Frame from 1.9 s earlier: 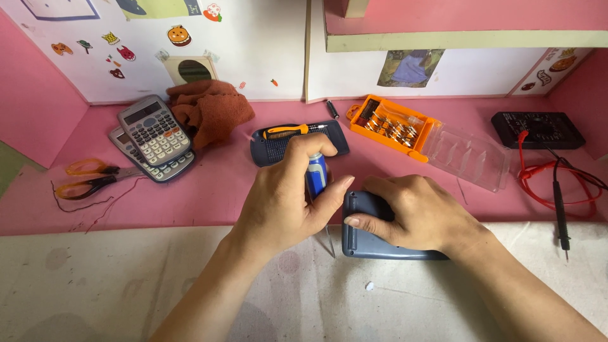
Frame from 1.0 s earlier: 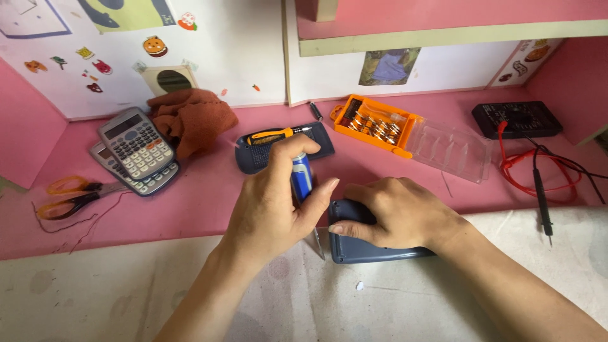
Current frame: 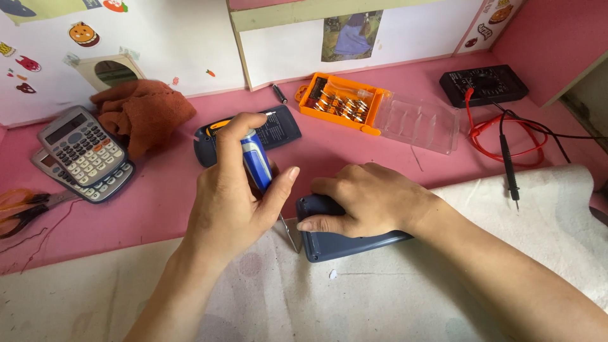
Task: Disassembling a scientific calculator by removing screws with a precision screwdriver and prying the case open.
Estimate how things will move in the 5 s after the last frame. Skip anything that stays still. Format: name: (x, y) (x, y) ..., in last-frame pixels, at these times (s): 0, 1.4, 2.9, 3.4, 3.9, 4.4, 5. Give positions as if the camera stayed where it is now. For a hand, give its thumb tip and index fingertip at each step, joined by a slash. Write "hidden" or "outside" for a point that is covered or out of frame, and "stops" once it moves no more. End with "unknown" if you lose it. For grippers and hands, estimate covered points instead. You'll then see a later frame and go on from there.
blue-handled screwdriver: (262, 176) (267, 197) (258, 179) (266, 185) (265, 192) (257, 183) (261, 183)
silver scientific calculator with dark blue back: (353, 231) (372, 237) (358, 215) (370, 189) (370, 222) (354, 220) (348, 218)
left hand: (292, 172)/(262, 124) (289, 190)/(273, 146) (276, 172)/(260, 131) (290, 198)/(295, 162) (328, 219)/(295, 165) (315, 201)/(271, 177) (301, 180)/(281, 175)
right hand: (303, 230)/(319, 204) (318, 232)/(358, 219) (311, 209)/(341, 184) (368, 135)/(384, 170) (365, 119)/(322, 174) (351, 172)/(312, 195) (340, 165)/(310, 182)

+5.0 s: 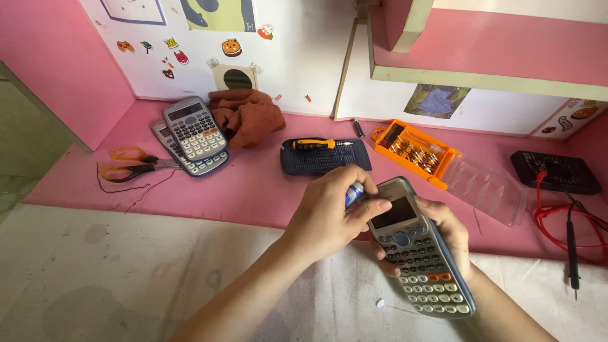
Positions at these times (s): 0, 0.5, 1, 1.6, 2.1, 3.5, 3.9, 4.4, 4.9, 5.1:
blue-handled screwdriver: (351, 197) (328, 225) stops
silver scientific calculator with dark blue back: (418, 249) (388, 266) (389, 266) (389, 262) (386, 264) (388, 264) stops
left hand: (388, 204)/(370, 195) (370, 205)/(379, 195) (365, 213)/(371, 198) (361, 209)/(359, 200) (355, 207)/(357, 195) (361, 189)/(364, 196) (357, 195)/(369, 192) stops
right hand: (418, 202)/(384, 209) (373, 250)/(349, 198) (368, 247)/(352, 200) (368, 243)/(350, 202) (367, 244)/(348, 204) (368, 244)/(347, 209) (371, 239)/(352, 202) stops

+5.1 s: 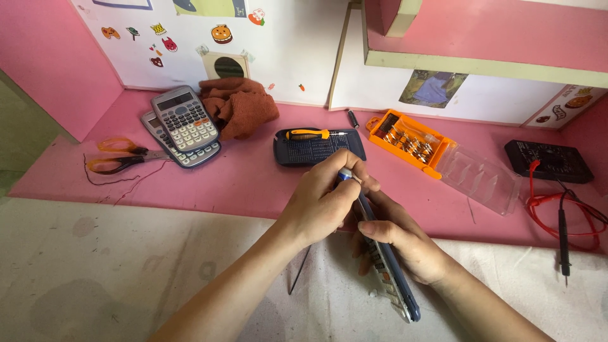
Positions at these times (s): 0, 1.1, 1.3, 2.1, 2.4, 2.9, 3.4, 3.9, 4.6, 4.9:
left hand: (349, 184)/(363, 183) (352, 189)/(365, 183) (356, 189)/(367, 179) (354, 189)/(367, 181) (356, 189)/(366, 180) (356, 197)/(367, 185) stops
right hand: (363, 227)/(344, 194) (364, 226)/(344, 187) (363, 226)/(346, 188) (360, 223)/(346, 189) (363, 222)/(349, 187) (363, 224)/(340, 199) (362, 224)/(339, 198) (359, 224)/(342, 209) (360, 221)/(342, 207) (361, 224)/(340, 203)

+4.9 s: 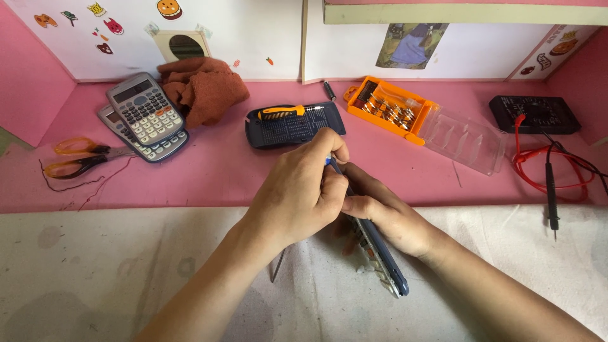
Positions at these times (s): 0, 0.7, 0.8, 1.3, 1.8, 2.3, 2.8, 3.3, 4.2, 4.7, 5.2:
blue-handled screwdriver: (303, 209) (304, 206) (301, 206) (292, 204) (295, 201) (298, 207) (286, 200) (287, 196) (279, 188) (281, 189) (282, 225)
silver scientific calculator with dark blue back: (369, 232) (378, 229) (382, 228) (390, 229) (397, 223) (387, 217) (353, 215) (343, 201) (333, 190) stops
left hand: (332, 173)/(344, 159) (335, 164)/(348, 161) (344, 161)/(350, 159) (353, 159)/(346, 163) (367, 166)/(357, 164) (364, 157)/(344, 147) (334, 153)/(323, 142) (327, 137)/(324, 123) (315, 130)/(309, 107) (319, 132)/(313, 112) (326, 136)/(318, 131)
right hand: (338, 202)/(316, 182) (356, 206)/(324, 176) (369, 199)/(327, 188) (376, 174)/(329, 196) (383, 181)/(331, 202) (376, 171)/(343, 170) (359, 170)/(336, 160) (365, 167)/(342, 175) (349, 195)/(330, 173) (335, 203)/(331, 176) (332, 200)/(330, 178)

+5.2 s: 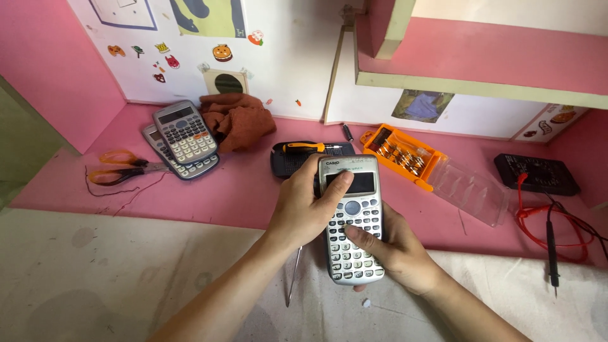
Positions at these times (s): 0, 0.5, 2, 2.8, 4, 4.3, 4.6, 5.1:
left hand: (349, 174)/(340, 168) (348, 175)/(342, 169) (348, 175)/(336, 177) (349, 175)/(342, 171) (357, 188)/(345, 174) (356, 186)/(344, 176) (355, 187)/(341, 175) (361, 195)/(346, 169)

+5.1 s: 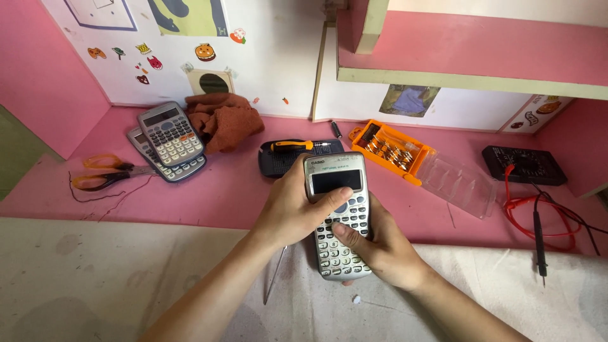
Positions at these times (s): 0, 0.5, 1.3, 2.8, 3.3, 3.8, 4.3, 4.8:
left hand: (347, 191)/(332, 165) (347, 191)/(331, 170) (348, 189)/(330, 171) (344, 190)/(317, 175) (344, 190)/(315, 170) (345, 191)/(313, 170) (346, 193)/(315, 181) (346, 194)/(314, 180)
right hand: (335, 227)/(334, 200) (355, 204)/(336, 200) (354, 204)/(336, 197) (324, 225)/(329, 202) (323, 227)/(330, 204) (326, 225)/(330, 198) (333, 230)/(331, 193) (334, 231)/(331, 192)

